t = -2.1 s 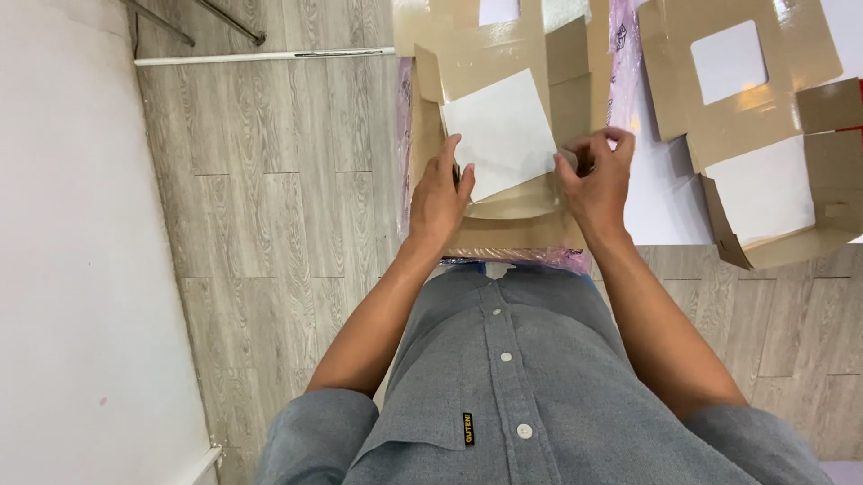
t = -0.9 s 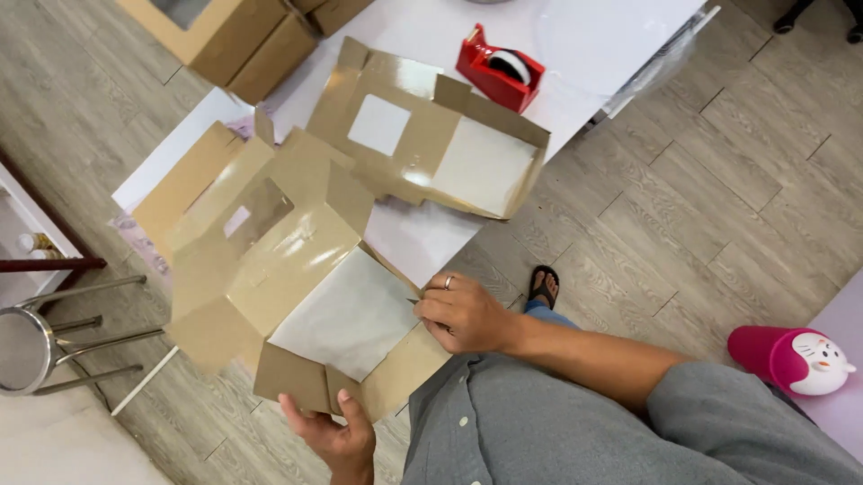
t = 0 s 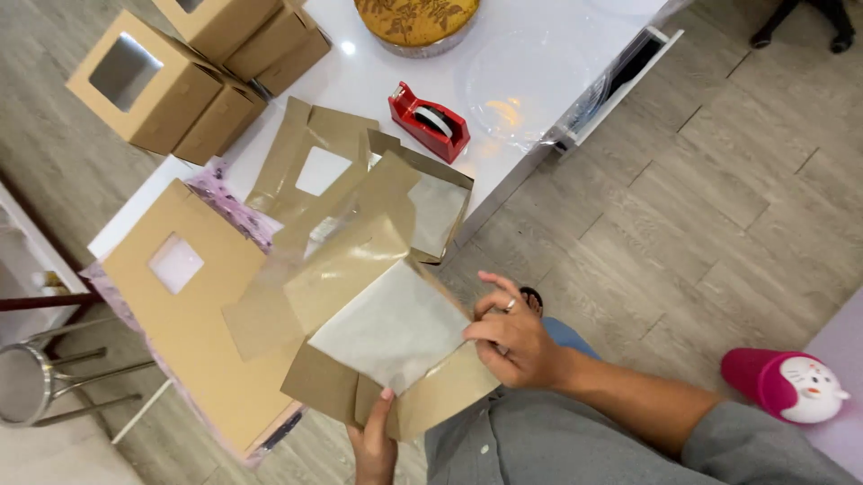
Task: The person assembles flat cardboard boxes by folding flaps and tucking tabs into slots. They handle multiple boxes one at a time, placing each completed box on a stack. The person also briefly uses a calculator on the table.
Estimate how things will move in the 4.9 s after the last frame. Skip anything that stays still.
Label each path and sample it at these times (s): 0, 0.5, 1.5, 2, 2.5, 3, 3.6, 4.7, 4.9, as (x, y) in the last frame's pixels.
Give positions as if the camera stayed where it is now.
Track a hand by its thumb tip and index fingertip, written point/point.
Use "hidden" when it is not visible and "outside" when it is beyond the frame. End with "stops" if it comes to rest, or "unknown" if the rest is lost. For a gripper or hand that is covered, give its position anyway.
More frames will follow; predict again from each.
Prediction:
brown cardboard window box with white liner: (357, 276) (638, 48) outside outside outside outside outside outside outside
left hand: (386, 395)/(356, 375) (649, 155)/(578, 147) outside outside outside outside outside outside outside
right hand: (482, 332)/(468, 342) (762, 266)/outside outside outside outside outside outside outside outside

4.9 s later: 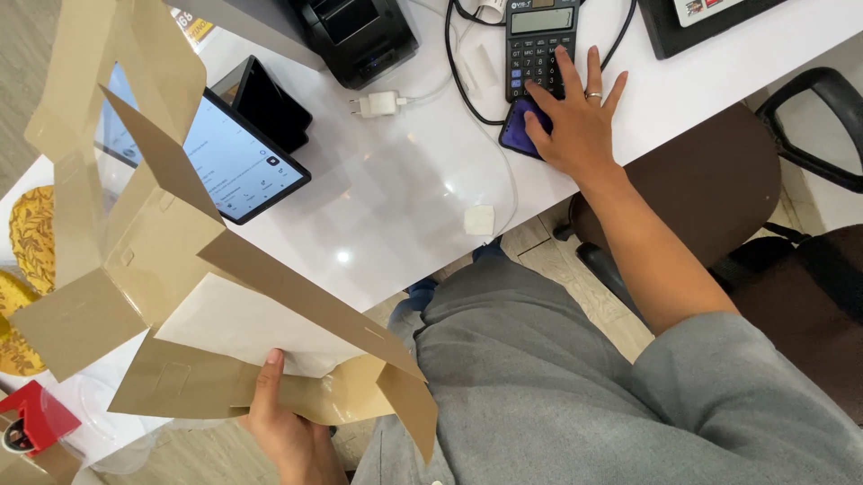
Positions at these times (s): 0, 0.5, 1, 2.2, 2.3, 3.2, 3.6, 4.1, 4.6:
brown cardboard window box with white liner: (202, 263) (202, 268) (203, 263) (215, 398) (200, 447) outside outside outside outside
left hand: (276, 353)/(234, 328) (281, 354)/(246, 334) (283, 354)/(243, 333) (272, 460)/(260, 436) outside/(256, 478) outside outside outside outside
right hand: (529, 112)/(526, 87) (552, 110)/(546, 92) (566, 105)/(564, 82) outside/(338, 395) outside/(311, 441) outside outside outside outside

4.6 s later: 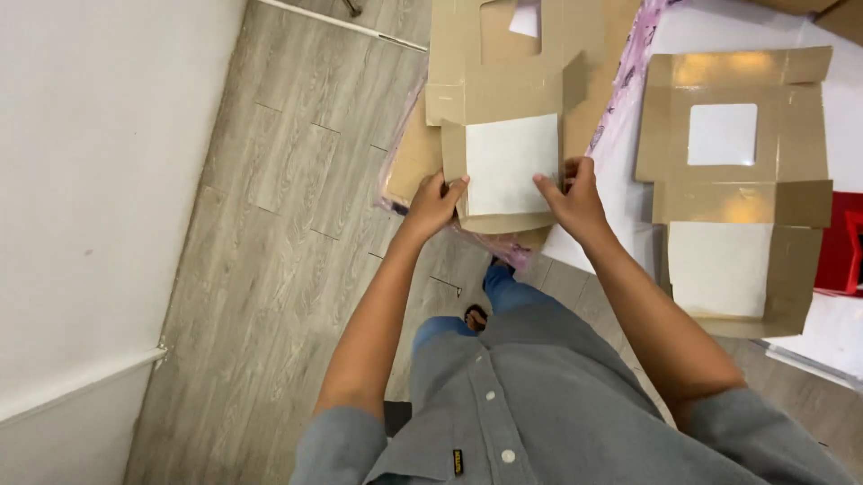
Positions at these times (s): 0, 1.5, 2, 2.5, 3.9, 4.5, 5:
brown cardboard window box with white liner: (512, 115) (538, 128) (537, 130) (526, 121) (508, 119) (515, 119) (517, 136)
left hand: (471, 176)/(461, 167) (429, 148)/(434, 154) (437, 162)/(436, 169) (425, 164)/(419, 167) (522, 200)/(518, 194) (550, 217)/(537, 201) (585, 189)/(557, 217)
right hand: (535, 176)/(567, 165) (444, 165)/(450, 163) (446, 171)/(455, 167) (446, 167)/(444, 158) (554, 213)/(554, 214) (560, 211)/(562, 216) (543, 241)/(546, 245)

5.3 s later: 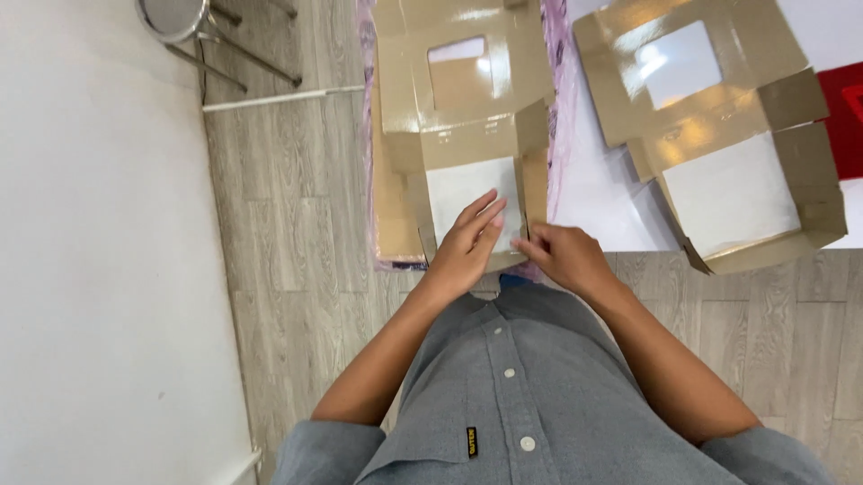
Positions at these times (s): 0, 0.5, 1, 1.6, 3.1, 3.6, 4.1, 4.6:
left hand: (501, 218)/(505, 197) (278, 257)/(310, 264) (237, 286)/(259, 287) (372, 314)/(376, 318) (372, 120)/(394, 132) (392, 116)/(398, 130) (406, 137)/(410, 127) (410, 116)/(407, 113)
right hand: (521, 244)/(540, 258) (555, 318)/(554, 326) (510, 307)/(513, 322) (583, 317)/(572, 323) (493, 96)/(511, 134) (495, 115)/(474, 133) (515, 163)/(519, 151) (492, 164)/(495, 149)

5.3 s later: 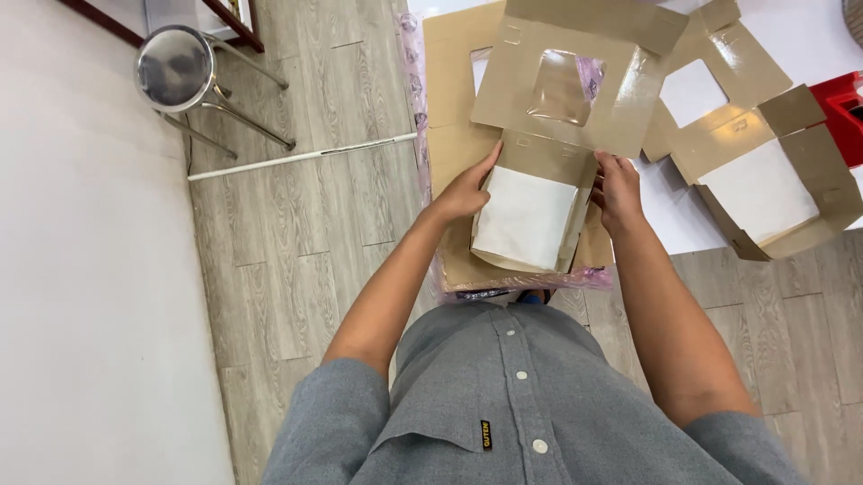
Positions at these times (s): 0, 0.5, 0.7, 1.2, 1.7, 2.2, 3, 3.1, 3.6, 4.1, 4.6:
brown cardboard window box with white liner: (546, 164) (535, 170) (531, 191) (536, 204) (525, 227) (541, 226) (558, 234) (549, 231) (557, 234) (525, 212) (528, 205)
left hand: (477, 201)/(501, 143) (492, 205)/(482, 145) (482, 170)/(462, 157) (480, 172)/(484, 171) (488, 224)/(474, 221) (497, 248)/(472, 212) (482, 240)/(480, 240) (483, 243)/(482, 242) (483, 244)/(479, 241) (500, 233)/(483, 239) (591, 163)/(571, 198)
right hand: (595, 151)/(597, 157) (578, 163)/(584, 159) (567, 195)/(586, 180) (580, 221)/(594, 193) (598, 201)/(623, 198) (473, 227)/(481, 224) (515, 230)/(514, 222) (508, 229)/(506, 221) (503, 233)/(497, 228) (565, 216)/(575, 206) (595, 194)/(596, 198)

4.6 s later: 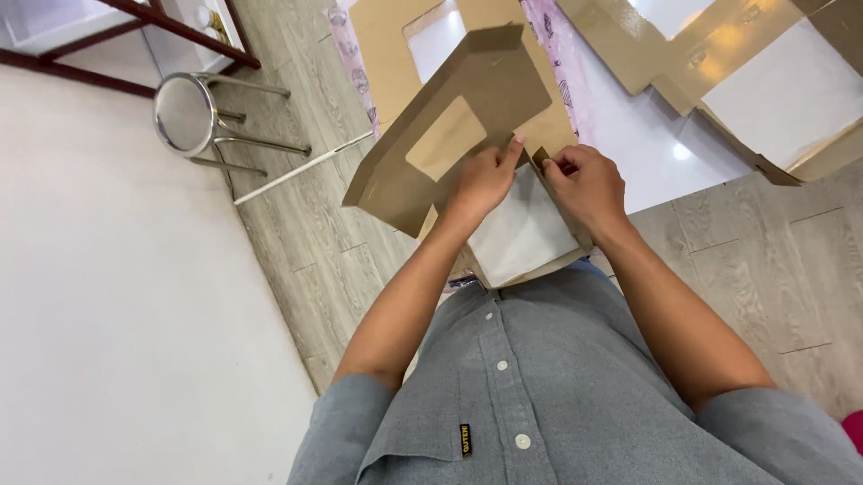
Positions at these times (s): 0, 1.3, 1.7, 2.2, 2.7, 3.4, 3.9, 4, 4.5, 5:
brown cardboard window box with white liner: (496, 182) (466, 224) (462, 214) (452, 184) (426, 177) (482, 145) (459, 189) (449, 190) (425, 214) (438, 230)
left hand: (519, 140)/(514, 179) (486, 223)/(485, 214) (511, 177)/(511, 165) (514, 177)/(518, 163) (499, 193)/(497, 154) (374, 223)/(366, 179) (456, 237)/(465, 228) (429, 252)/(441, 238) (414, 287)/(382, 187) (417, 243)/(426, 249)
right hand: (545, 164)/(549, 168) (554, 179)/(551, 177) (548, 191)/(542, 181) (492, 197)/(513, 169) (518, 232)/(487, 178) (551, 131)/(593, 22) (535, 172)/(577, 73) (537, 201)/(568, 83) (469, 251)/(507, 163) (486, 254)/(477, 180)

